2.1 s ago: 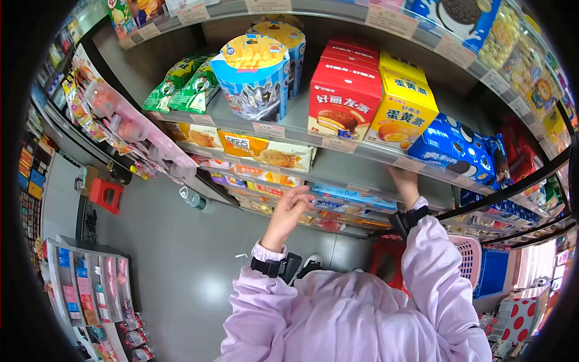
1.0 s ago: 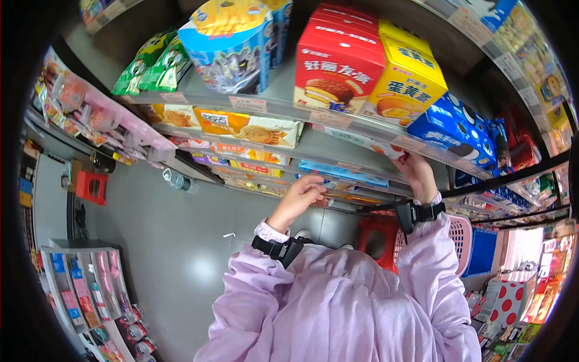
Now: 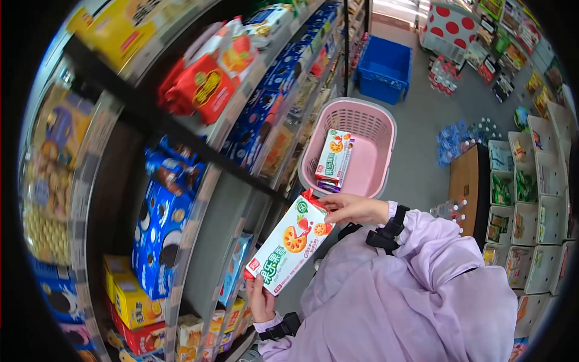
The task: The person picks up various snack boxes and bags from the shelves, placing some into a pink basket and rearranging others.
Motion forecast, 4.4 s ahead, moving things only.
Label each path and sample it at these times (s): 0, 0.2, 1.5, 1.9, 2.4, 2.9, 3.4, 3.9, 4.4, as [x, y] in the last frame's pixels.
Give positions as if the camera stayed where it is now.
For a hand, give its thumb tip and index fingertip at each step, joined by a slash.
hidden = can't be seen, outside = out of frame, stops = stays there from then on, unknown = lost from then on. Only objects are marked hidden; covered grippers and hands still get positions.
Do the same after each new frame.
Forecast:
white strawberry biscuit pack: [289, 243] [313, 207] [327, 148] [328, 154] stops
yellow and white biscuit pack: [189, 337] [189, 337] [189, 337] [189, 337] [189, 337] [190, 337] [184, 331] [235, 333] [275, 291]
left hand: [260, 276]/[257, 267] [282, 245]/[279, 235] [317, 201]/[314, 205] [292, 227]/[294, 224] [229, 315]/[227, 307] [191, 361]/outside [187, 361]/outside outside/[217, 359] [258, 325]/[243, 312]
right hand: [326, 220]/[315, 207] [351, 176]/[337, 178] [342, 145]/[335, 140] [344, 146]/[340, 146] [274, 256]/[262, 250] [200, 324]/[184, 308] [186, 326]/[180, 313] [235, 323]/[236, 312] [305, 276]/[294, 265]

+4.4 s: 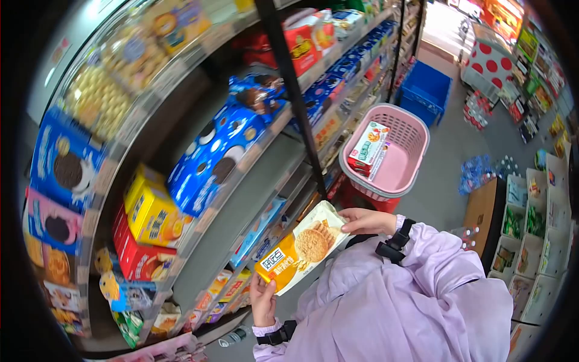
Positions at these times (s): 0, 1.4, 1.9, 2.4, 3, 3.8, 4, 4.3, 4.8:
yellow and white biscuit pack: [302, 248] [367, 138] stops
gold and white biscuit pack: [166, 319] [166, 319] [166, 319] [166, 319] [166, 319] [178, 301] [181, 297] [183, 297] [199, 302]
left hand: [274, 282]/[260, 267] [359, 174]/[358, 175] [311, 215]/[314, 212] [207, 292]/[204, 284] [178, 328]/[167, 325] [180, 329]/[171, 328] [167, 317]/[158, 316] [166, 315]/[162, 311] [184, 329]/[181, 325]
right hand: [343, 227]/[330, 223] [378, 128]/[378, 129] [382, 146]/[379, 146] [273, 253]/[262, 248] [177, 310]/[174, 303] [186, 271]/[188, 270] [193, 268]/[191, 263] [191, 281]/[191, 273] [203, 282]/[210, 276]

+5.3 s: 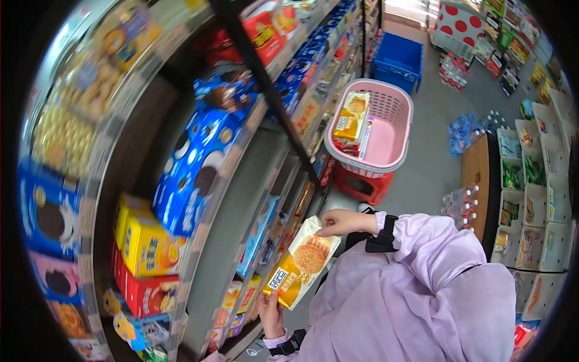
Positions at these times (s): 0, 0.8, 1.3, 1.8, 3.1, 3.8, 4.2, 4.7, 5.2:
gold and white biscuit pack: [301, 262] [388, 115] [381, 129] [376, 155] hidden hidden hidden hidden [365, 149]
gold and white biscuit pack: hidden hidden hidden hidden [179, 343] [184, 347] [194, 328] [244, 309] [299, 251]
left hand: [273, 291]/[271, 287] [371, 141]/[372, 140] [370, 147]/[366, 146] [347, 187]/[339, 186] [195, 338]/[191, 336] [206, 352]/[202, 346] [208, 358]/[209, 341] [236, 350]/[236, 333] [272, 296]/[272, 282]
right hand: [318, 236]/[328, 232] [399, 98]/[401, 97] [386, 114]/[386, 113] [382, 141]/[382, 141] [203, 319]/[199, 310] [181, 316]/[179, 314] [208, 295]/[205, 293] [264, 265]/[259, 266] [330, 210]/[331, 213]

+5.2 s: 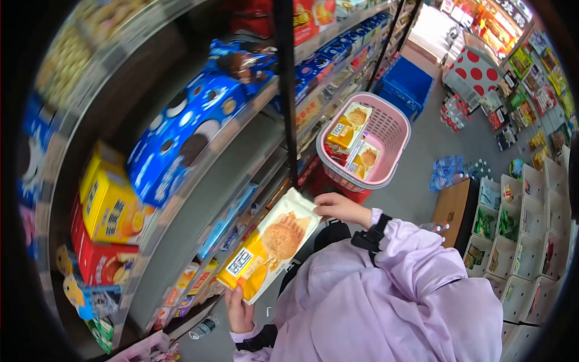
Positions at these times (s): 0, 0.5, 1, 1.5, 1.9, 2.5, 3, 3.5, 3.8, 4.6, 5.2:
gold and white biscuit pack: [270, 246] [359, 173] [374, 161] [359, 176] [358, 181] [361, 170] [365, 161] stops
stack of blue Oreo boxes: [312, 71] [312, 71] [312, 71] [312, 71] [312, 71] [312, 71] [312, 71] [312, 71] [312, 71] [312, 71] [300, 83]
left hand: [235, 289]/[236, 273] [354, 162]/[353, 158] [369, 147]/[368, 150] [355, 156]/[354, 157] [351, 162]/[351, 163] [334, 154]/[332, 153] [278, 184]/[277, 176] [224, 237]/[225, 226] [237, 202]/[237, 191] [275, 85]/[273, 83] [259, 99]/[260, 97]
right hand: [314, 212]/[313, 216] [408, 131]/[403, 135] [406, 119]/[403, 120] [383, 134]/[382, 136] [381, 145]/[383, 139] [377, 127]/[373, 126] [365, 148]/[357, 144] [316, 172]/[310, 168] [338, 146]/[333, 136] [327, 54]/[326, 47] [320, 57]/[320, 49]

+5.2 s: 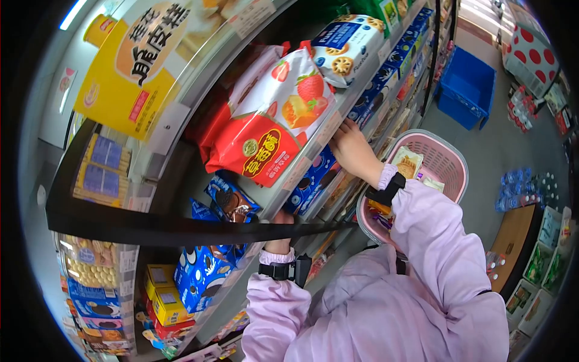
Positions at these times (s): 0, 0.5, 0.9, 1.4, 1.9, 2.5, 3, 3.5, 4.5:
stack of blue Oreo boxes: [312, 181] [311, 186] [284, 232] [257, 275] [262, 267] [267, 256] [257, 261] [225, 306] [198, 336]
left hand: [272, 203]/[276, 193] [268, 218]/[271, 209] [238, 243]/[242, 234] [229, 274]/[230, 269] [228, 276]/[227, 271] [243, 271]/[247, 267] [228, 277]/[231, 268] [206, 317]/[205, 308] [187, 332]/[188, 327]
right hand: [331, 142]/[330, 128] [327, 147]/[323, 133] [299, 166]/[294, 158] [286, 202]/[282, 204] [295, 192]/[291, 193] [281, 224]/[281, 215] [272, 219]/[272, 205] [235, 278]/[233, 266] [202, 333]/[201, 322]

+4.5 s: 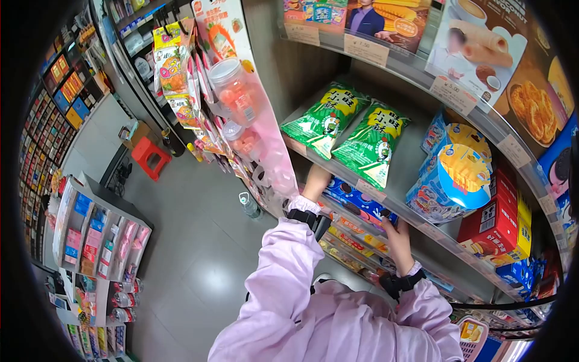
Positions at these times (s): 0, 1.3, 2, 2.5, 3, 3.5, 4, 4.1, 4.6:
stack of blue Oreo boxes: [360, 203] [324, 182] [320, 181] [319, 183] [315, 182] [316, 183] [316, 183] hidden hidden
left hand: [331, 161]/[334, 160] [334, 209]/[334, 183] [329, 207]/[328, 180] [330, 206]/[328, 180] [329, 204]/[325, 179] [370, 236]/[382, 220] [445, 294]/[456, 288] [455, 307]/[465, 303] [486, 338]/[492, 337]
right hand: [385, 220]/[390, 209] [342, 205]/[345, 185] [345, 203]/[350, 181] [344, 203]/[350, 180] [349, 202]/[353, 182] [391, 249]/[400, 223] [447, 321]/[451, 309] [455, 328]/[458, 317] [491, 347]/[495, 339]

